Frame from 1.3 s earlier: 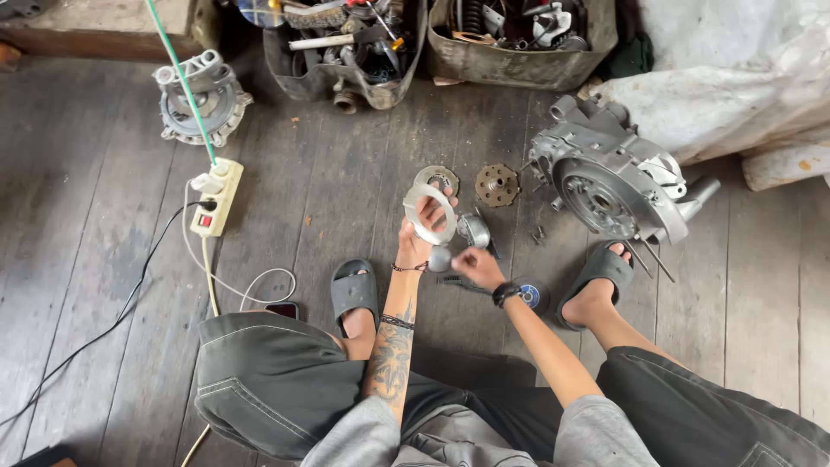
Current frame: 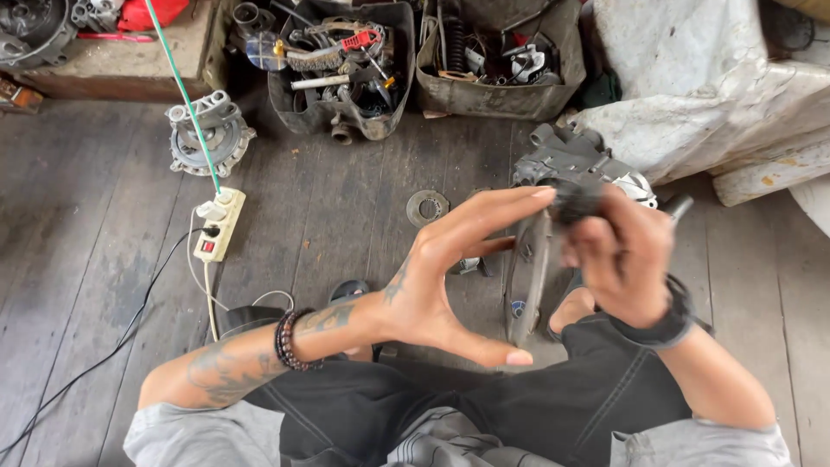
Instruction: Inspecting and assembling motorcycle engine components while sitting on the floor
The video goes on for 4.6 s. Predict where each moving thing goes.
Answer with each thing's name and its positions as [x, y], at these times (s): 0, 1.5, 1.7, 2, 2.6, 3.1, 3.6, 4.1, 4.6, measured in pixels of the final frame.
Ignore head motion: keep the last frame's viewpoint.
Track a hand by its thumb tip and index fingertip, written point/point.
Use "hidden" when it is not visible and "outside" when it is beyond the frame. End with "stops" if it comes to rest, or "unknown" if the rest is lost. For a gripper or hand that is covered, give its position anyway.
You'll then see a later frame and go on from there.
metal clutch plate ring: [529, 279] [496, 273] [502, 281] [494, 282] [487, 285] [490, 281] [497, 289] [493, 282] [509, 295]
black cleaning brush: [578, 208] [525, 304] [533, 221] [531, 241] [528, 259] [527, 281] [538, 258] [523, 319] [548, 255]
left hand: [524, 353]/[545, 200] [496, 347]/[511, 216] [503, 347]/[517, 226] [496, 354]/[511, 224] [488, 354]/[502, 221] [492, 352]/[506, 223] [495, 359]/[516, 229] [491, 354]/[510, 219] [499, 366]/[533, 238]
right hand: [588, 212]/[573, 228] [514, 310]/[518, 287] [525, 234]/[524, 226] [524, 254]/[519, 245] [520, 272]/[517, 250] [517, 290]/[519, 271] [532, 271]/[522, 252] [507, 328]/[520, 305] [541, 263]/[548, 261]

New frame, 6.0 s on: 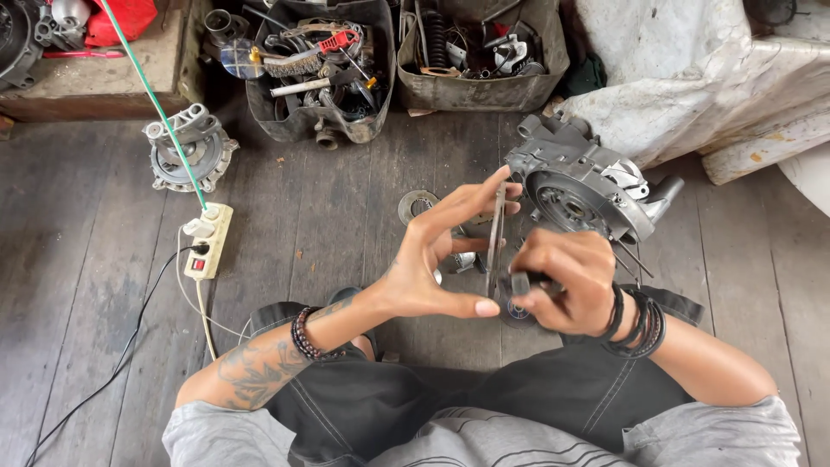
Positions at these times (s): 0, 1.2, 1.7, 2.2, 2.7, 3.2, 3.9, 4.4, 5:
metal clutch plate ring: [497, 241] [509, 254] [506, 258] [505, 264] [505, 267] [508, 273] [505, 271] [507, 273] [507, 277]
black cleaning brush: [525, 284] [590, 200] [582, 226] [590, 197] [576, 234] [589, 196] [582, 202] [577, 225] [576, 228]
left hand: [499, 310]/[508, 173] [494, 313]/[526, 209] [495, 315]/[525, 208] [498, 325]/[524, 211] [501, 330]/[524, 211] [500, 339]/[527, 213] [501, 338]/[525, 208] [498, 341]/[525, 210] [500, 346]/[528, 212]
right hand: [506, 290]/[518, 275] [537, 268]/[548, 218] [527, 295]/[540, 241] [539, 263]/[546, 212] [535, 304]/[541, 251] [549, 260]/[548, 210] [546, 265]/[543, 216] [542, 299]/[540, 243] [546, 297]/[545, 241]

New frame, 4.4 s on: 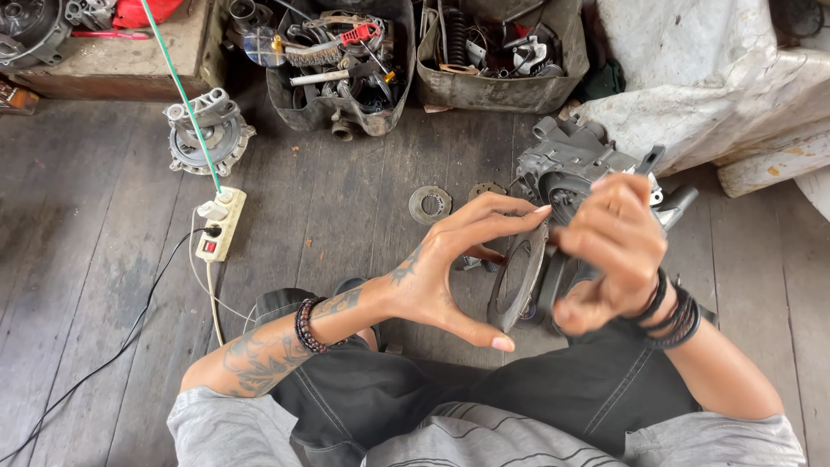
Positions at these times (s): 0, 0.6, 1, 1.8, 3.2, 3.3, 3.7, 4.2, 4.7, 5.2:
metal clutch plate ring: [520, 276] [520, 281] [522, 283] [518, 276] [520, 277] [522, 280] [518, 278] [530, 287] [534, 294] [527, 290]
black cleaning brush: [594, 233] [592, 236] [598, 220] [571, 256] [563, 270] [565, 271] [559, 248] [573, 254] [579, 275] [566, 302]
left hand: [507, 344]/[542, 215] [509, 348]/[545, 217] [509, 349]/[545, 218] [515, 338]/[538, 215] [519, 343]/[540, 221] [516, 342]/[542, 224] [518, 340]/[537, 219] [526, 349]/[552, 230] [525, 359]/[558, 245] [523, 352]/[549, 229]
right hand: [554, 305]/[555, 249] [558, 303]/[560, 247] [562, 280]/[556, 230] [565, 283]/[552, 243] [551, 282]/[551, 296] [548, 286]/[547, 260] [547, 259]/[540, 263] [562, 266]/[568, 279] [571, 293]/[553, 271] [547, 310]/[559, 290]

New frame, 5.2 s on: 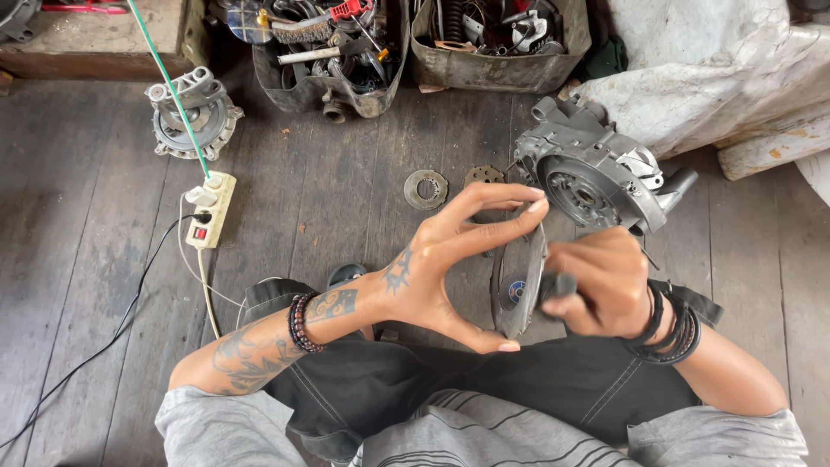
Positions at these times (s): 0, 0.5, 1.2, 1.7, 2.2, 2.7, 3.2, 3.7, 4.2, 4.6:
black cleaning brush: [558, 287] [572, 283] [570, 240] [560, 249] [557, 251] [550, 251] [539, 253] [548, 249] [547, 265] [550, 232]
left hand: [514, 340]/[543, 213] [513, 348]/[540, 216] [521, 344]/[539, 208] [522, 353]/[538, 217] [515, 362]/[525, 220] [522, 356]/[536, 220] [515, 351]/[529, 219] [521, 361]/[542, 226] [525, 358]/[549, 221] [528, 345]/[551, 206]
right hand: [538, 296]/[551, 274] [542, 298]/[558, 285] [557, 256]/[557, 248] [546, 265]/[539, 275] [548, 262]/[561, 268] [539, 262]/[527, 250] [535, 264]/[527, 263] [550, 268]/[556, 277] [553, 289]/[539, 280] [553, 259]/[542, 259]

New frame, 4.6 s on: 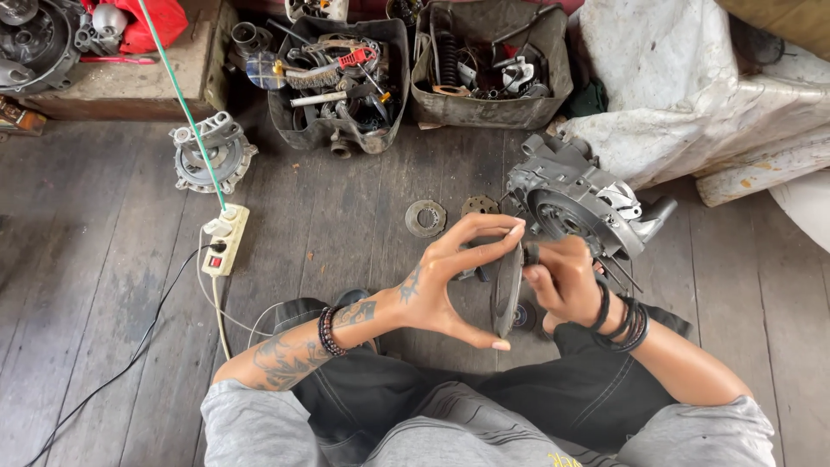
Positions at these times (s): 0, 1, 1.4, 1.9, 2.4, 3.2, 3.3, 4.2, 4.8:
metal clutch plate ring: [507, 285] [501, 279] [499, 278] [505, 281] [506, 286] [492, 283] stops
black cleaning brush: [530, 254] [532, 252] [531, 259] [537, 289] [536, 288] [520, 245] [522, 252] [517, 296] [522, 268]
left hand: [509, 350]/[525, 230] [505, 340]/[514, 226] [505, 336]/[513, 222] [508, 342]/[520, 229] [505, 347]/[522, 238] [497, 342]/[505, 232] [495, 341]/[504, 229] [491, 340]/[500, 225] [489, 349]/[504, 235]
right hand: [533, 277]/[526, 279] [522, 267]/[516, 269] [520, 274]/[514, 286] [521, 297]/[511, 298] [525, 298]/[509, 274] [513, 260]/[516, 277] [513, 266]/[508, 272] [505, 305]/[499, 292] [512, 273]/[507, 271]

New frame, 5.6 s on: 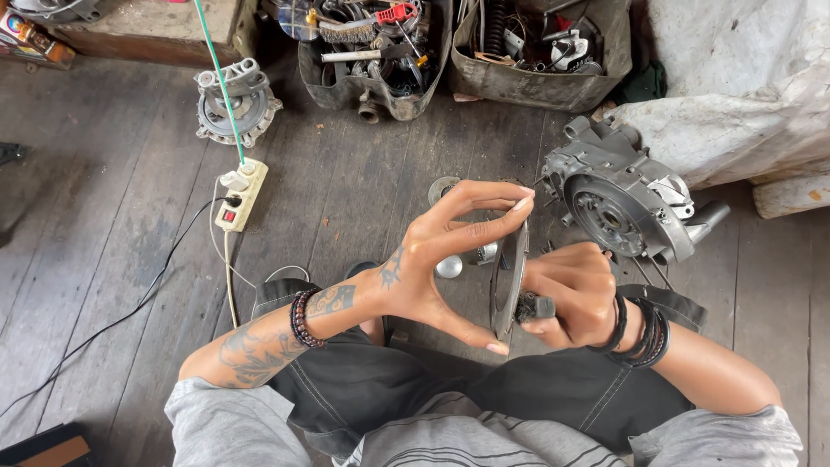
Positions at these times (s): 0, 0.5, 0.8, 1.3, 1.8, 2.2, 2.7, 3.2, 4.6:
metal clutch plate ring: [510, 275] [481, 271] [455, 252] [464, 254] [465, 251] [464, 245] [476, 252] [473, 243] [503, 248]
black cleaning brush: [536, 307] [512, 267] [515, 193] [509, 202] [512, 208] [509, 208] [520, 174] [519, 193] [536, 212]
left hand: [505, 349]/[530, 212] [487, 337]/[486, 201] [484, 323]/[432, 171] [488, 315]/[453, 176] [487, 316]/[451, 173] [488, 310]/[451, 165] [493, 315]/[472, 174] [493, 309]/[470, 166] [508, 316]/[518, 169]
right hand: [520, 312]/[511, 282] [507, 279]/[491, 285] [515, 212]/[496, 204] [496, 231]/[488, 227] [496, 239]/[487, 232] [497, 234]/[488, 231] [510, 206]/[499, 200] [508, 229]/[500, 231] [522, 240]/[512, 256]

